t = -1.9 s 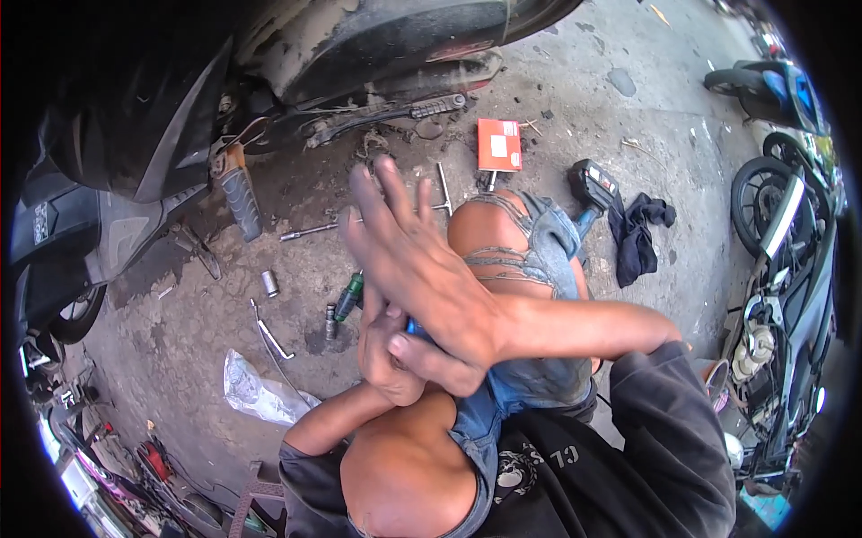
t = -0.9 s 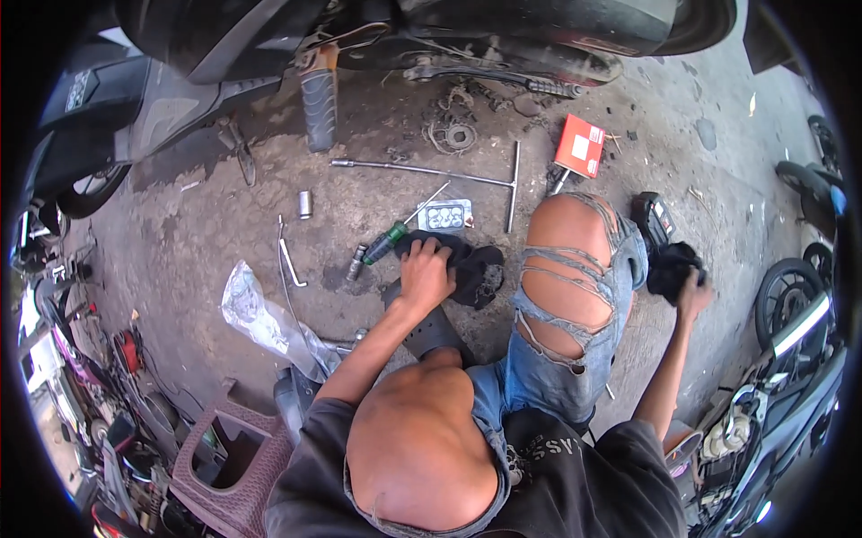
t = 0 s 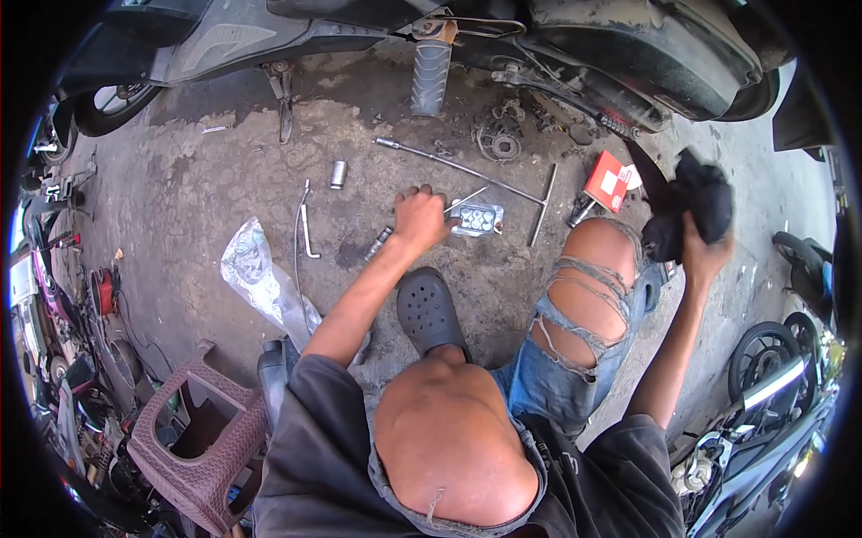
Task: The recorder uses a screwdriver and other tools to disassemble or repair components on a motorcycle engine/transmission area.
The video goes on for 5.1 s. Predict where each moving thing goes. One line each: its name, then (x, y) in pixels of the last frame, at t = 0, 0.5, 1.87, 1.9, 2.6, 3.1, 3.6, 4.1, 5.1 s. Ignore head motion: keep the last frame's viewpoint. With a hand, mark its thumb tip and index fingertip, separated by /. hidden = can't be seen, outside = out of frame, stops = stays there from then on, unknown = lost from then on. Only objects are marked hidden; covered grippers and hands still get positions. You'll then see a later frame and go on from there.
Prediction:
small jar with blue lid: hidden hidden (350, 283) (350, 289) (327, 312) (310, 331) hidden hidden hidden
dark navy rag: (690, 202) (656, 234) (190, 308) (171, 329) (180, 507) (168, 497) stops
green-handled screwdriver: (455, 204) (474, 192) (382, 293) (383, 298) (347, 308) (317, 317) hidden hidden hidden
T-handle socket wrench: (478, 175) (478, 175) (320, 320) (315, 327) (291, 428) (182, 394) (276, 245) (564, 202) (557, 193)
slim bent metal tool: (307, 226) (307, 226) (307, 226) (307, 226) (307, 226) (307, 226) (301, 223) (310, 203) (333, 220)
left hand: (454, 222)/(442, 207) (449, 209)/(451, 201) (365, 273)/(355, 250) (366, 279)/(357, 258) (343, 329)/(336, 315) (293, 309)/(292, 303) (319, 257)/(315, 259) (309, 236)/(299, 237) (328, 239)/(321, 224)
right hand: (689, 216)/(702, 208) (657, 255)/(666, 234) (260, 291)/(182, 211) (224, 312)/(158, 256) (206, 508)/(173, 512) (247, 316)/(270, 281) (376, 222)/(407, 227) (603, 244)/(622, 254) (578, 214)/(591, 211)

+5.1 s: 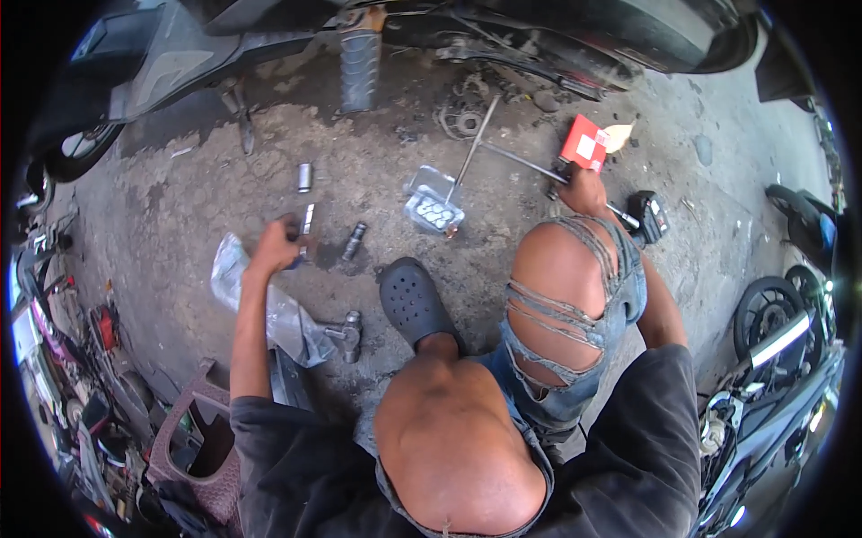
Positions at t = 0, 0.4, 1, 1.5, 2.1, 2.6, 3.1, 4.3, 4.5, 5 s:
small jar with blue lid: hidden hidden hidden (285, 194) (287, 223) hidden hidden hidden hidden hidden
green-handled screwdriver: hidden hidden hidden (688, 221) (671, 225) (683, 208) (794, 340) hidden hidden hidden
T-handle socket wrench: (532, 164) (532, 150) (569, 193) (611, 216) (560, 253) (581, 243) (694, 296) hidden hidden hidden
silver socket: (304, 176) (304, 176) (304, 176) (311, 156) (305, 176) (266, 270) (119, 453) hidden hidden hidden
dark socket adapter: (353, 242) (358, 233) (316, 211) (314, 165) (311, 185) (276, 282) hidden hidden hidden hidden
slim bent metal tool: (307, 222) (353, 216) (306, 205) (305, 145) (284, 179) (255, 233) hidden hidden hidden hidden
cordless impact wrench: (645, 218) (645, 218) (637, 205) (645, 212) (645, 216) (650, 220) (699, 333) hidden hidden hidden
left hand: (304, 241)/(297, 227) (361, 253)/(335, 243) (330, 235)/(304, 228) (308, 183)/(292, 161) (314, 209)/(295, 198) (292, 309)/(260, 292) (171, 518)/(148, 480) unknown
right hand: (559, 183)/(573, 178) (561, 182)/(583, 169) (599, 212)/(612, 210) (635, 231)/(638, 207) (618, 242)/(622, 240) (628, 241)/(629, 232) (733, 370)/(740, 324) (788, 431)/(743, 195) unknown

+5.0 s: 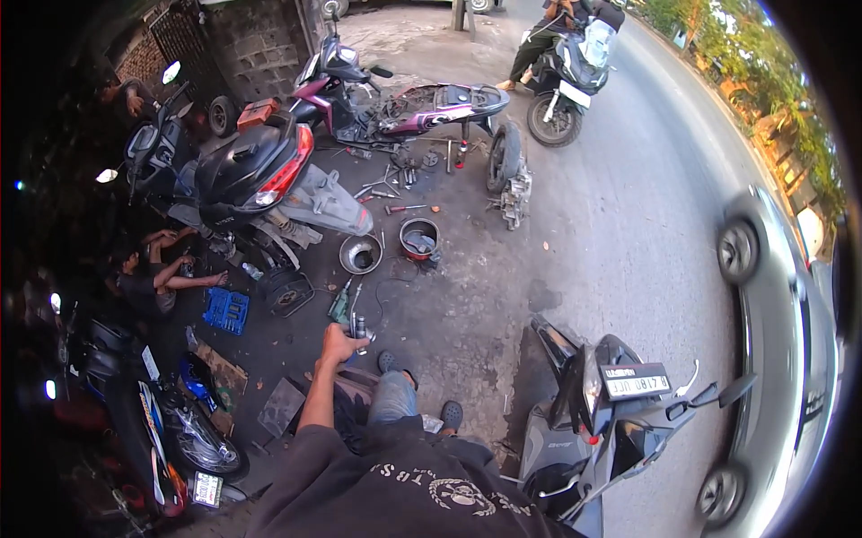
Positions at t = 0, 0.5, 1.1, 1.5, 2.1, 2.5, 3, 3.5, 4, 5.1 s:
small jar with blue lid: hidden hidden hidden hidden hidden hidden (186, 368) (219, 376) (234, 373) (207, 343)
green-handled screwdriver: hidden hidden hidden hidden hidden (304, 307) (234, 313) (236, 341) (248, 343) (245, 338)
T-handle socket wrench: hidden (504, 370) (414, 258) (394, 256) (333, 278) (253, 286) (200, 303) (205, 335) (217, 339) (221, 340)
silver socket: (360, 327) (278, 346) (241, 405) (222, 413) (172, 381) (163, 372) (201, 372) (232, 371) (245, 368) hidden
slim bent metal tool: (354, 304) (260, 338) (223, 410) (206, 423) (160, 386) (155, 374) (195, 366) (227, 373) (240, 371) hidden
cordless impact wrench: hidden hidden (427, 272) (403, 265) (315, 287) (260, 302) (204, 315) (211, 346) (225, 350) (224, 356)
left hand: (364, 344)/(355, 339) (284, 348)/(281, 348) (248, 398)/(251, 403) (227, 402)/(232, 406) (173, 373)/(178, 377) (163, 367)/(167, 373) (197, 359)/(202, 370) (229, 366)/(234, 377) (243, 364)/(247, 372) (220, 347)/(228, 345)
right hand: (543, 459)/(556, 456) (500, 414)/(520, 413) (441, 281)/(453, 268) (417, 273)/(427, 263) (342, 316)/(358, 307) (260, 310)/(267, 307) (204, 320)/(207, 316) (208, 348)/(213, 345) (222, 352)/(227, 348) (215, 344)/(216, 344)

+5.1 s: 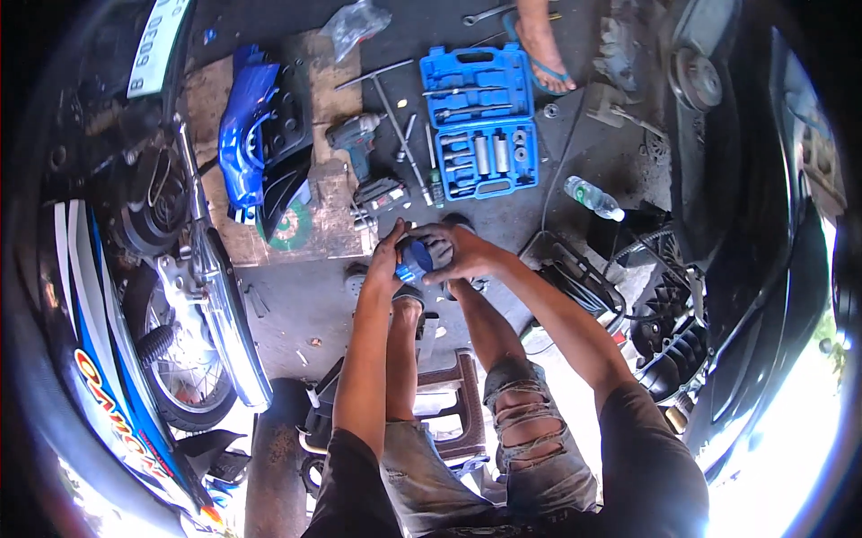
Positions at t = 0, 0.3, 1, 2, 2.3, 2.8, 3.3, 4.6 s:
small jar with blue lid: (412, 258) (513, 178) (573, 135) stops
left hand: (402, 221)/(417, 226) (443, 220)/(430, 217) (393, 394)/(379, 387) outside/(327, 536) (424, 536)/(385, 519) (336, 455)/(326, 438) (298, 447)/(298, 436) (301, 440)/(302, 429)
right hand: (427, 282)/(413, 235) (502, 194)/(510, 176) (481, 344)/(487, 317) (460, 484)/(472, 446) (479, 474)/(493, 446) (480, 479)/(489, 454) (475, 481)/(485, 456) (491, 474)/(498, 450)

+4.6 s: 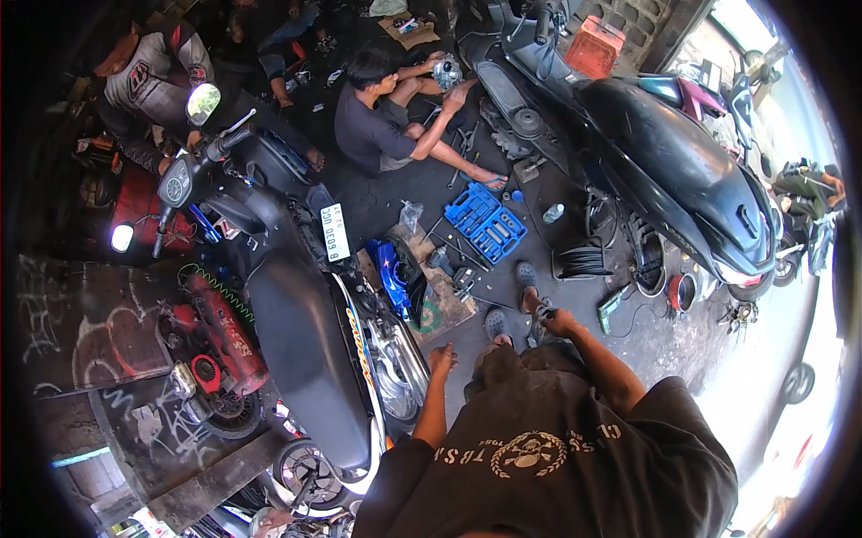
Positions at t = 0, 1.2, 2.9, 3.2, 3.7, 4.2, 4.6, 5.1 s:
left hand: (450, 341)/(452, 350) (407, 264)/(352, 253) (645, 348)/(633, 338) (677, 346)/(670, 334) (705, 430)/(703, 421) (675, 461)/(677, 455) (656, 468)/(660, 462) (649, 431)/(652, 430)
right hand: (542, 321)/(549, 319) (549, 317)/(555, 316) (617, 427)/(608, 424) (621, 414)/(615, 407) (677, 431)/(671, 430) (655, 468)/(651, 466) (632, 453)/(629, 451) (589, 461)/(587, 456)

